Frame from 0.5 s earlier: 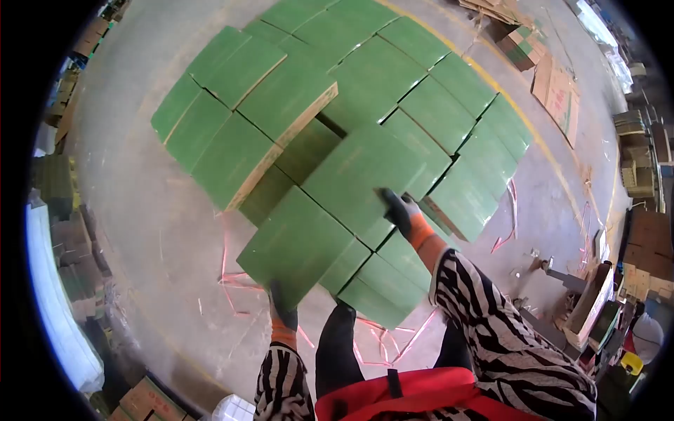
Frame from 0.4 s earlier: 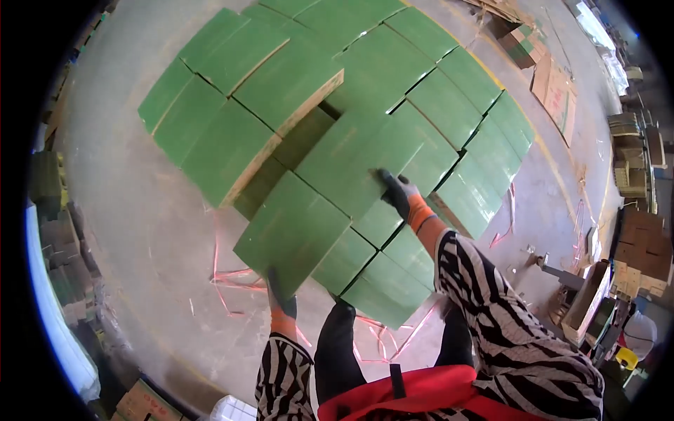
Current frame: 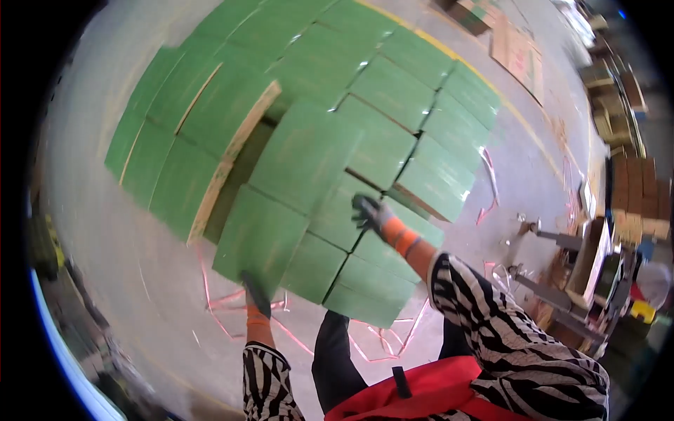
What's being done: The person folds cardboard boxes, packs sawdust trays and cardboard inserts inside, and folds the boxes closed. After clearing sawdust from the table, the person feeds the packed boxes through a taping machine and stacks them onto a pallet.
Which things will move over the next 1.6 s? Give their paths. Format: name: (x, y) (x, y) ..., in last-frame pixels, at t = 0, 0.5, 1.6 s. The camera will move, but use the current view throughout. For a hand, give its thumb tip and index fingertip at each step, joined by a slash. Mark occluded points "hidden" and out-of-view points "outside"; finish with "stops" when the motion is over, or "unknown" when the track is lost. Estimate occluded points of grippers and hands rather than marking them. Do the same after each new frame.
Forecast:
green cardboard box: (260, 240) (323, 244) hidden
left hand: (244, 274)/(256, 267) (392, 275)/(376, 263) (604, 263)/(595, 259)
right hand: (358, 199)/(355, 195) (567, 305)/(564, 298) (614, 300)/(610, 294)

